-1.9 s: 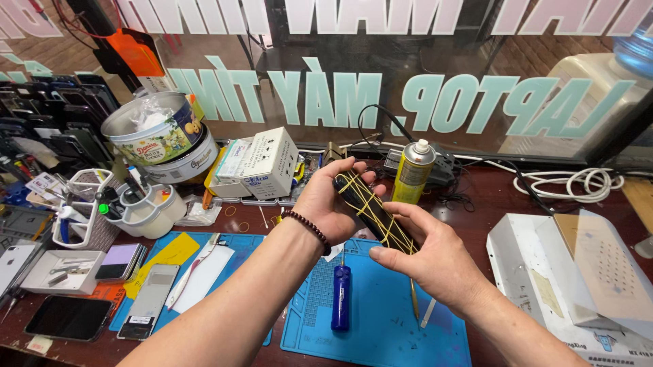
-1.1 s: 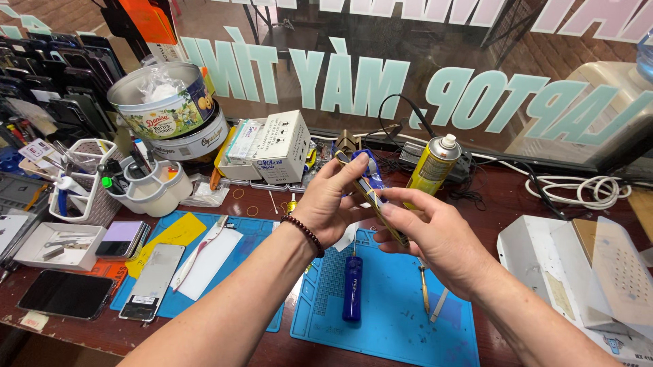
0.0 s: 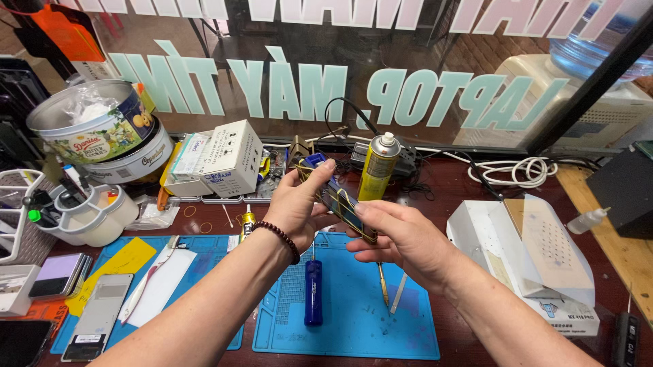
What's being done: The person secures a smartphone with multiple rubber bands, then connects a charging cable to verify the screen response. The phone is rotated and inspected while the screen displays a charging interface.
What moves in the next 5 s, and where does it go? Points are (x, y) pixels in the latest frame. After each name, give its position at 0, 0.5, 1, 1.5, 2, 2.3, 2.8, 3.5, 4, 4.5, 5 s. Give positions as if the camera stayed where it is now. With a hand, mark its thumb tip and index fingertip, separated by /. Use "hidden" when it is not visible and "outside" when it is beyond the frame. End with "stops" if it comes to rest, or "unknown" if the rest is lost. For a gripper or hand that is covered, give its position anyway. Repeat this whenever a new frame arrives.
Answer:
smartphone wrapped in yellow rubber bands: (340, 201) (375, 202) (373, 210) (373, 205) (362, 200) (363, 192) (357, 196) (348, 196) (351, 197) (360, 195) (335, 198)
left hand: (328, 165)/(321, 169) (364, 175)/(378, 186) (369, 200)/(374, 195) (366, 187)/(368, 186) (347, 171)/(359, 174) (347, 155)/(359, 170) (348, 158)/(342, 139) (336, 139)/(340, 134) (314, 135)/(334, 157) (321, 166)/(328, 164) (303, 182)/(312, 183)
right hand: (363, 206)/(343, 215) (385, 233)/(389, 201) (405, 221)/(386, 227) (399, 209)/(382, 211) (383, 206)/(383, 169) (386, 197)/(379, 165) (354, 215)/(338, 202) (340, 229)/(333, 186) (372, 193)/(337, 205) (395, 176)/(341, 199) (361, 182)/(314, 198)

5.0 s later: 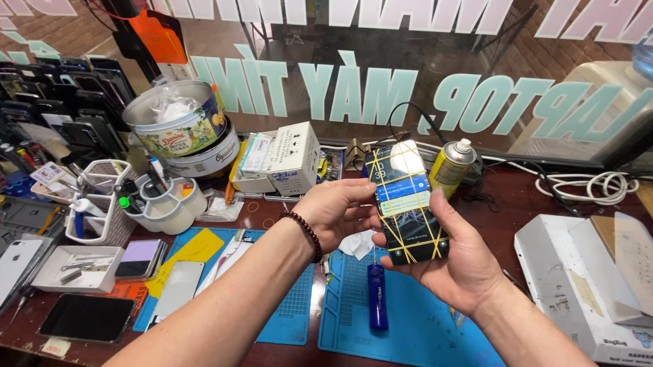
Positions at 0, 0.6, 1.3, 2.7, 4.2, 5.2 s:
smartphone wrapped in yellow rubber bands: (407, 203) (306, 203) (65, 217) outside outside outside
left hand: (372, 184)/(379, 186) (279, 201)/(281, 202) (47, 222)/(63, 216) outside outside outside
right hand: (442, 188)/(387, 201) (331, 182)/(289, 205) (61, 195)/(41, 216) outside outside outside

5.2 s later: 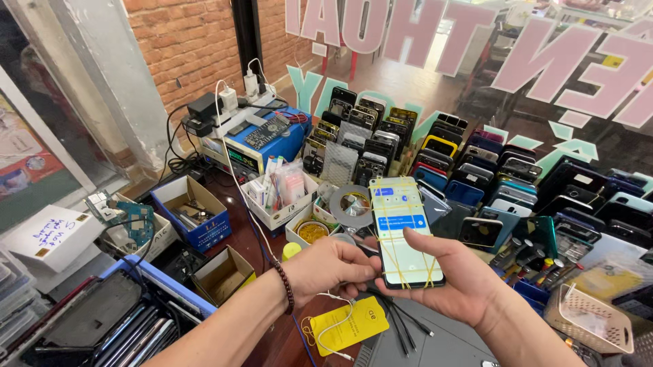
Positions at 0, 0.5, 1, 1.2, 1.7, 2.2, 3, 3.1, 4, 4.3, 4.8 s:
smartphone wrapped in yellow rubber bands: (405, 231) (357, 264) (449, 174) (441, 185) (434, 191) (443, 174) (426, 185) (421, 183) (419, 186) (418, 187) (413, 184)
white charging cable: (332, 298) (308, 290) (337, 281) (348, 292) (350, 299) (350, 300) (348, 311) (349, 296) stops
left hand: (370, 272)/(372, 276) (326, 185)/(335, 189) (389, 197)/(388, 207) (416, 201)/(427, 205) (413, 215)/(420, 221) (407, 215)/(413, 219) (398, 227)/(401, 236) (398, 232)/(395, 236) (378, 219)/(380, 210) stops
right hand: (410, 228)/(376, 236) (363, 266)/(340, 267) (451, 168)/(442, 167) (446, 166)/(437, 167) (441, 181)/(429, 183) (441, 169)/(441, 160) (420, 184)/(419, 175) (417, 186)/(416, 177) (406, 193)/(406, 181) (405, 192)/(406, 180) (450, 176)/(415, 170)

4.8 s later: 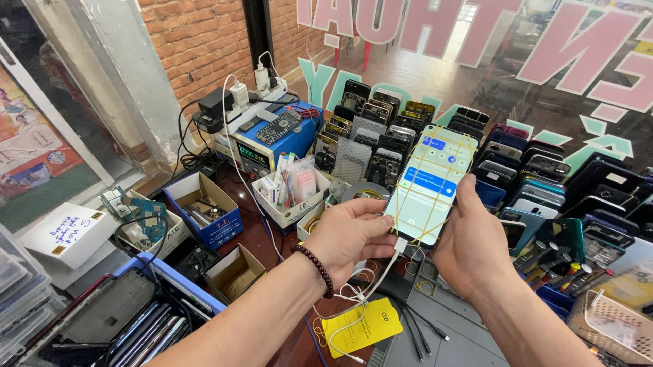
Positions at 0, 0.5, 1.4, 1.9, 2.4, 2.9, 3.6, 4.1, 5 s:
smartphone wrapped in yellow rubber bands: (431, 185) (413, 172) (413, 175) (402, 185) (375, 207) (376, 209) (375, 210) (378, 207) (381, 209)
left hand: (389, 219)/(392, 208) (381, 212)/(384, 202) (384, 214)/(388, 205) (370, 194)/(381, 203) (352, 189)/(379, 195) (352, 190)/(378, 192) (349, 191)/(378, 196) (355, 185)/(380, 191) (359, 186)/(382, 188)
right hand: (471, 177)/(433, 170) (408, 208)/(418, 181) (406, 214)/(417, 182) (401, 217)/(402, 192) (405, 224)/(408, 199) (402, 225)/(399, 197) (400, 227)/(398, 198) (404, 227)/(405, 197) (407, 229)/(408, 200)

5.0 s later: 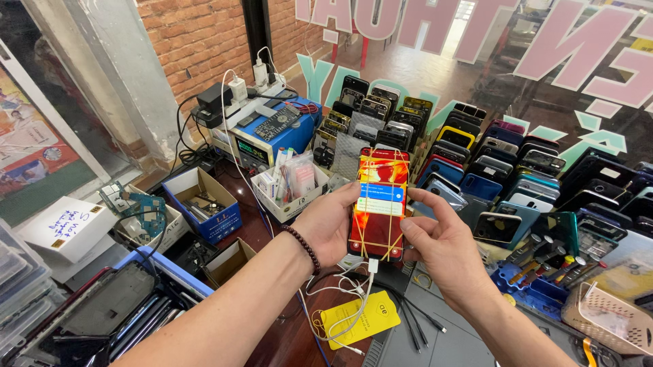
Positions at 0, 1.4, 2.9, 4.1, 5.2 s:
smartphone wrapped in yellow rubber bands: (380, 203) (369, 180) (350, 187) (358, 197) (375, 216)
left hand: (358, 181)/(380, 183) (344, 167)/(361, 158) (323, 153)/(371, 159) (339, 159)/(384, 171) (365, 178)/(404, 195)
right hand: (405, 223)/(407, 194) (384, 244)/(397, 202) (359, 237)/(372, 223) (408, 181)/(412, 160) (412, 160)/(398, 142)

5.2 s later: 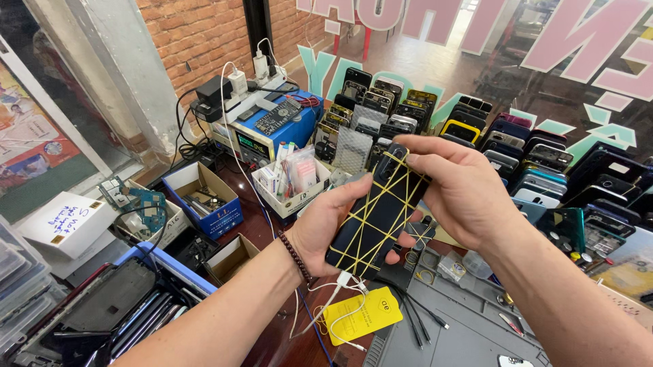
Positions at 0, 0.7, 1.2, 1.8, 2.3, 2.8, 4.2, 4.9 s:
smartphone wrapped in yellow rubber bands: (377, 212) (337, 177) (362, 180) (355, 194) (358, 193) (353, 203) (359, 214) (357, 207)
left hand: (367, 174)/(408, 191) (297, 149)/(355, 153) (332, 138)/(347, 126) (330, 138)/(340, 133) (334, 140)/(343, 134) (345, 152)/(351, 143) (317, 161)/(335, 155) (311, 158)/(327, 155)
right hand: (416, 155)/(401, 137) (373, 220)/(361, 229) (380, 233)/(373, 230) (373, 251)/(367, 253) (375, 250)/(369, 251) (374, 256)/(368, 257) (397, 244)/(385, 252) (404, 233)/(391, 244)

